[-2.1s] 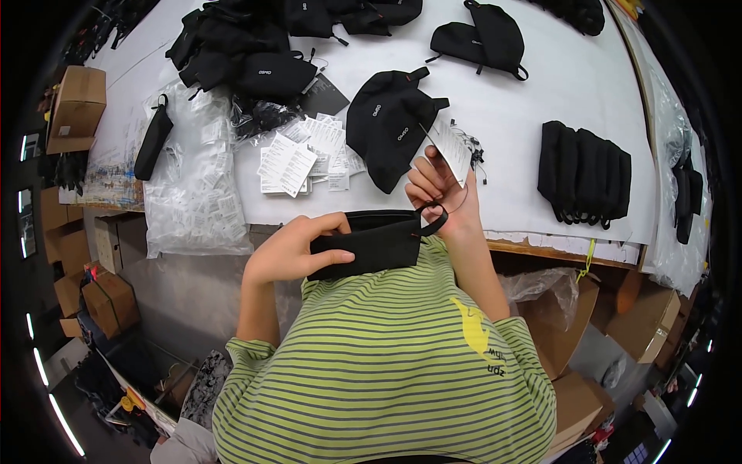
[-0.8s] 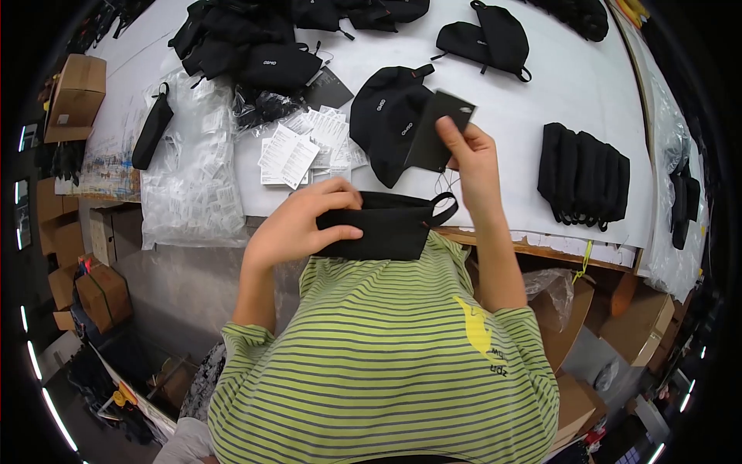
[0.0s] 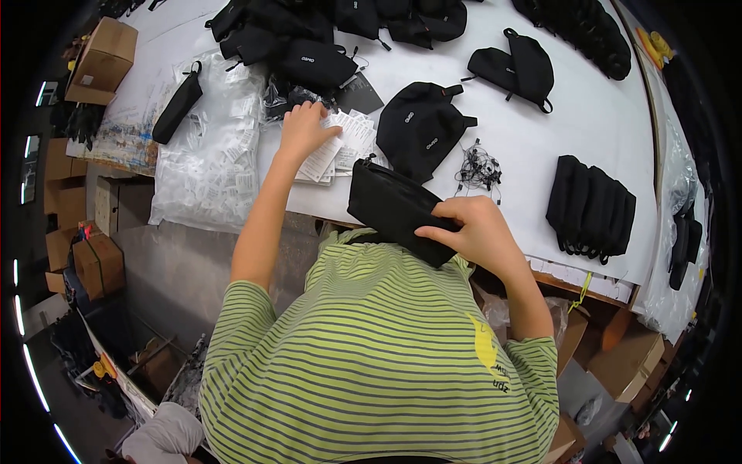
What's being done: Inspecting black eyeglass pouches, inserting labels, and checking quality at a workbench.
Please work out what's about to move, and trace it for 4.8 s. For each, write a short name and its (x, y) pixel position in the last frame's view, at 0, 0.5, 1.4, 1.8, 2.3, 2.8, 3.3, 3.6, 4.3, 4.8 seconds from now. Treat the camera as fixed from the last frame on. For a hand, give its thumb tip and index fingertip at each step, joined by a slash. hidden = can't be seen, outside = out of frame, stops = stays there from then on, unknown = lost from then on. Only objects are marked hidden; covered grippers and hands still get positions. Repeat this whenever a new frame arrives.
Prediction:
black zip pouch: (400, 211) (408, 186) (403, 136) (434, 181) (396, 135) (417, 148) (424, 184) (438, 184) (658, 214) (623, 226)
small clear packet: (304, 104) (397, 130) hidden hidden hidden hidden hidden hidden hidden hidden
left hand: (336, 128)/(322, 116) (383, 131)/(377, 115) (406, 149)/(396, 122) (436, 186)/(433, 156) (387, 120)/(401, 118) (379, 130)/(390, 124) (374, 177)/(381, 151) (394, 194)/(397, 173) (286, 157)/(266, 139) (292, 160)/(265, 142)
right hand: (423, 236)/(439, 221) (431, 212)/(447, 206) (477, 168)/(458, 178) (478, 138)/(479, 122) (428, 205)/(436, 198) (434, 201)/(417, 166) (476, 200)/(475, 173) (484, 217)/(480, 189) (646, 242)/(661, 243) (624, 239)/(633, 244)

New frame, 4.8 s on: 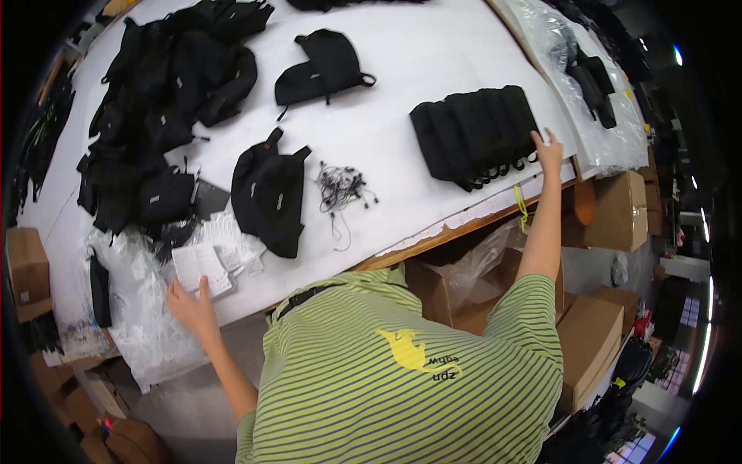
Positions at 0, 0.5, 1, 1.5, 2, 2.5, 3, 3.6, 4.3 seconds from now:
black zip pouch: (278, 203) (278, 203) (278, 203) (278, 203) (278, 203) (278, 203) (249, 184) (259, 208) (249, 218)
black and white hang tag: (197, 266) (176, 275) (230, 266) (266, 270) (279, 289) (292, 263) (353, 230) (329, 236) (296, 244)
black tag string: hidden (365, 205) (334, 233) (309, 243) (300, 253) (311, 247) (361, 213) (292, 242) (289, 241)
left hand: (203, 279)/(175, 278) (186, 287)/(168, 282) (257, 266)/(221, 246) (286, 261)/(275, 254) (285, 274)/(289, 262) (284, 207)/(283, 205) (311, 178)/(303, 167) (286, 244)/(281, 238) (276, 248)/(278, 248)
right hand: (531, 130)/(542, 126) (363, 225)/(364, 218) (339, 239)/(340, 234) (300, 246)/(301, 239) (302, 256)/(304, 247) (313, 249)/(319, 251) (361, 220)/(362, 222) (294, 243)/(292, 235) (308, 225)/(308, 220)

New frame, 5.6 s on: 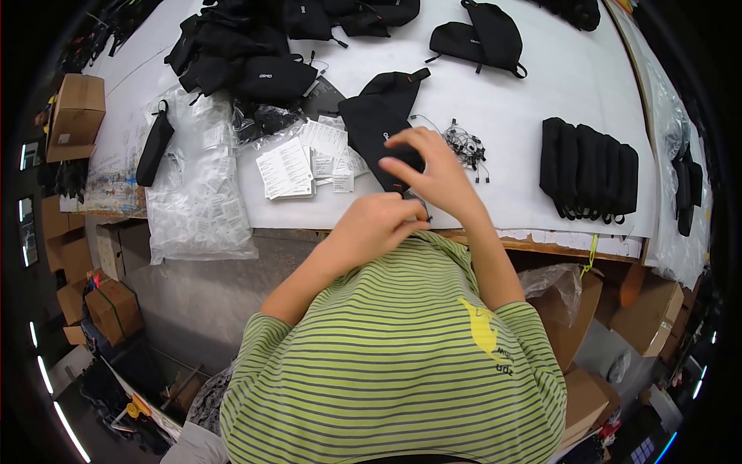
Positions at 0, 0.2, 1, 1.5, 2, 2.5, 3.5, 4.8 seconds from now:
black zip pouch: (378, 139) (376, 135) (398, 181) (392, 198) (364, 155) (376, 235) (394, 223) (376, 147)
black and white hang tag: hidden hidden hidden hidden (452, 188) (519, 149) hidden hidden
black tag string: (425, 216) hidden hidden hidden (431, 167) (469, 179) hidden hidden
left hand: (422, 225)/(415, 219) (426, 241)/(420, 232) (370, 188)/(375, 178) (367, 225)/(376, 212) (354, 190)/(343, 175) (361, 242)/(355, 233) (387, 238)/(385, 222) (332, 150)/(296, 110)
right hand: (394, 166)/(400, 151) (381, 168)/(387, 141) (436, 180)/(428, 170) (428, 174)/(419, 161) (437, 213)/(429, 173) (518, 146)/(509, 148) (404, 223)/(413, 210) (419, 192)/(425, 181)

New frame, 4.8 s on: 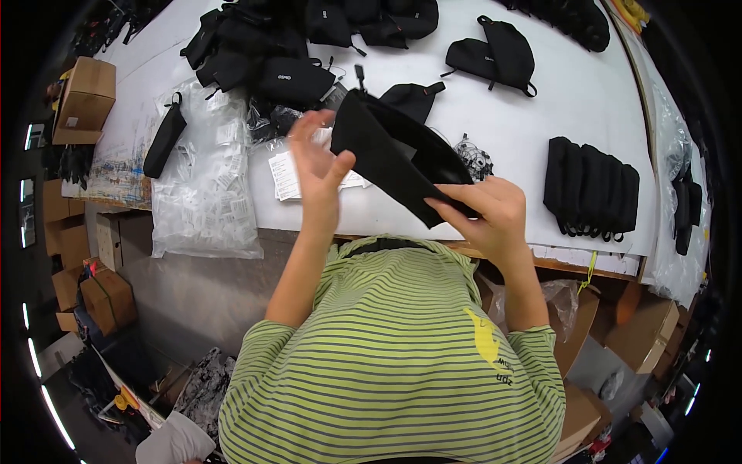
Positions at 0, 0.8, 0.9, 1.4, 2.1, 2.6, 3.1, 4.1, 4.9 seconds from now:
black zip pouch: (397, 155) (429, 187) (428, 190) (401, 164) (390, 158) (399, 161) (431, 176) (574, 162) (636, 199)
left hand: (353, 155)/(318, 112) (428, 199)/(422, 162) (425, 200)/(421, 162) (393, 160)/(401, 147) (377, 152)/(385, 137) (374, 147)/(385, 139) (359, 168)/(341, 118) (317, 155)/(301, 127) (274, 169)/(252, 159)
right hand: (433, 203)/(440, 192) (474, 141)/(483, 109) (474, 143)/(484, 113) (447, 207)/(452, 198) (430, 219)/(437, 213) (415, 221)/(391, 194) (469, 192)/(476, 153) (586, 205)/(598, 189) (634, 204)/(640, 197)

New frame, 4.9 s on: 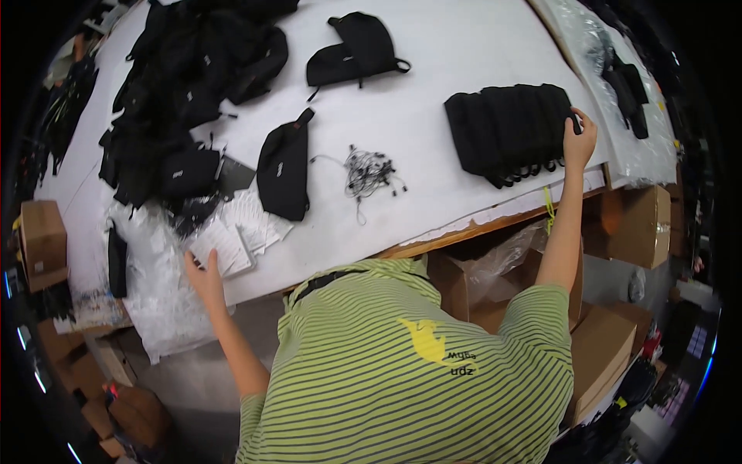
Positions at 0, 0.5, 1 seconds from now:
black and white hang tag: (213, 246) (206, 264) (208, 250)
black tag string: hidden (397, 184) (412, 179)
left hand: (210, 251)/(191, 248) (197, 251)/(198, 244) (213, 240)/(210, 233)
right hand: (566, 121)/(570, 111) (409, 195)/(413, 192) (429, 190)/(437, 187)

